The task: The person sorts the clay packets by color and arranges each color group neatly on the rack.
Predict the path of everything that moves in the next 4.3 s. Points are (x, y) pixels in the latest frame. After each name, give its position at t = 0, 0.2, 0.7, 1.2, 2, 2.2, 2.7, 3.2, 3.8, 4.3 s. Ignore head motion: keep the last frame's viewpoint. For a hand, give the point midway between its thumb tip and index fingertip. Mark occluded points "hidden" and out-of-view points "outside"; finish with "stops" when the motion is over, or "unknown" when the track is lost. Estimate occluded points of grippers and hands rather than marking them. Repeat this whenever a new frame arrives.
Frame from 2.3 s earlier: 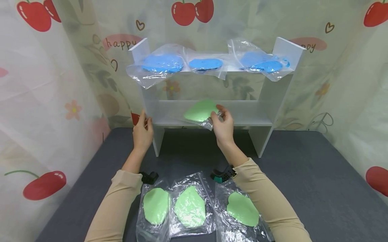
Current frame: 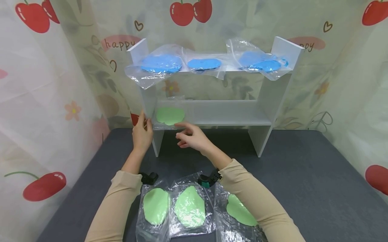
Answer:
green clay packet: (240, 213) (240, 213) (240, 213) (240, 213) (242, 210) (241, 211) (240, 209) (238, 207) (235, 200) (228, 190)
right hand: (176, 129) (180, 133) (199, 148) (217, 167) (227, 188) (227, 189) (227, 188) (226, 186) (226, 177) (226, 167)

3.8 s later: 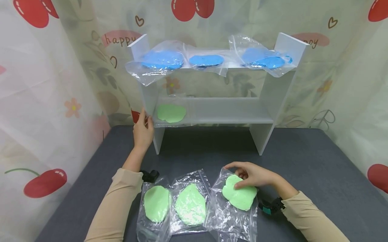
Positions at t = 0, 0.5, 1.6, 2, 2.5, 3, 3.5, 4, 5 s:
green clay packet: (236, 199) (230, 189) (223, 170) (224, 155) (221, 139) (221, 127) (218, 116) (212, 112) (202, 114)
right hand: (227, 175) (228, 165) (231, 152) (235, 139) (237, 128) (237, 117) (233, 107) (226, 107) (216, 117)

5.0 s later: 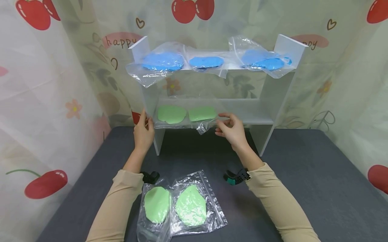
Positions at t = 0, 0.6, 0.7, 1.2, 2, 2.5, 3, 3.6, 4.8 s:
green clay packet: (191, 205) (191, 205) (191, 205) (191, 205) (192, 206) (194, 207) (198, 205) (202, 197) (208, 175)
right hand: (216, 118) (202, 158) (202, 162) (194, 175) (191, 185) (194, 186) (199, 180) (204, 171) (218, 155)

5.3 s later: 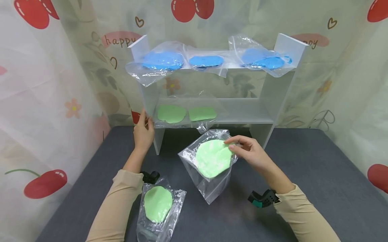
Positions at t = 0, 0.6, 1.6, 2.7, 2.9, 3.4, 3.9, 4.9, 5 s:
green clay packet: (213, 160) (217, 141) (229, 117) (236, 106) (232, 111) stops
right hand: (227, 145) (234, 131) (246, 115) (246, 110) (240, 113) (238, 115) (240, 116) (243, 119) (244, 120)

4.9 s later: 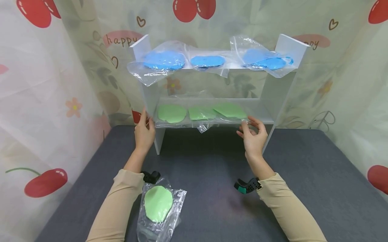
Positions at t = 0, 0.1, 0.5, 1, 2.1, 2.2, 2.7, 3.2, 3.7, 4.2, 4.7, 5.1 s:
green clay packet: (158, 205) (158, 205) (158, 205) (158, 205) (158, 205) (158, 205) (158, 205) (160, 204) (167, 203) (176, 199) (185, 191) (191, 182)
right hand: (243, 119) (245, 120) (239, 128) (205, 157) (173, 188) (171, 189) (169, 194) (171, 195) (179, 189) (187, 186) (192, 179) (199, 174)

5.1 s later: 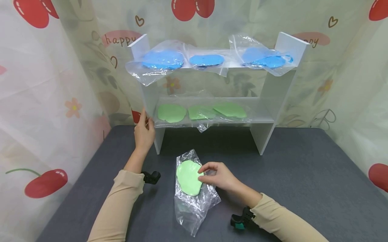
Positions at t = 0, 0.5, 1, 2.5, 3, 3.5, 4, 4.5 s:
green clay packet: (191, 182) (195, 172) (202, 163) (229, 134) (247, 115) (255, 111) (255, 109) (252, 108)
right hand: (199, 174) (204, 167) (211, 158) (239, 131) (255, 113) (257, 110) (255, 111) (255, 112)

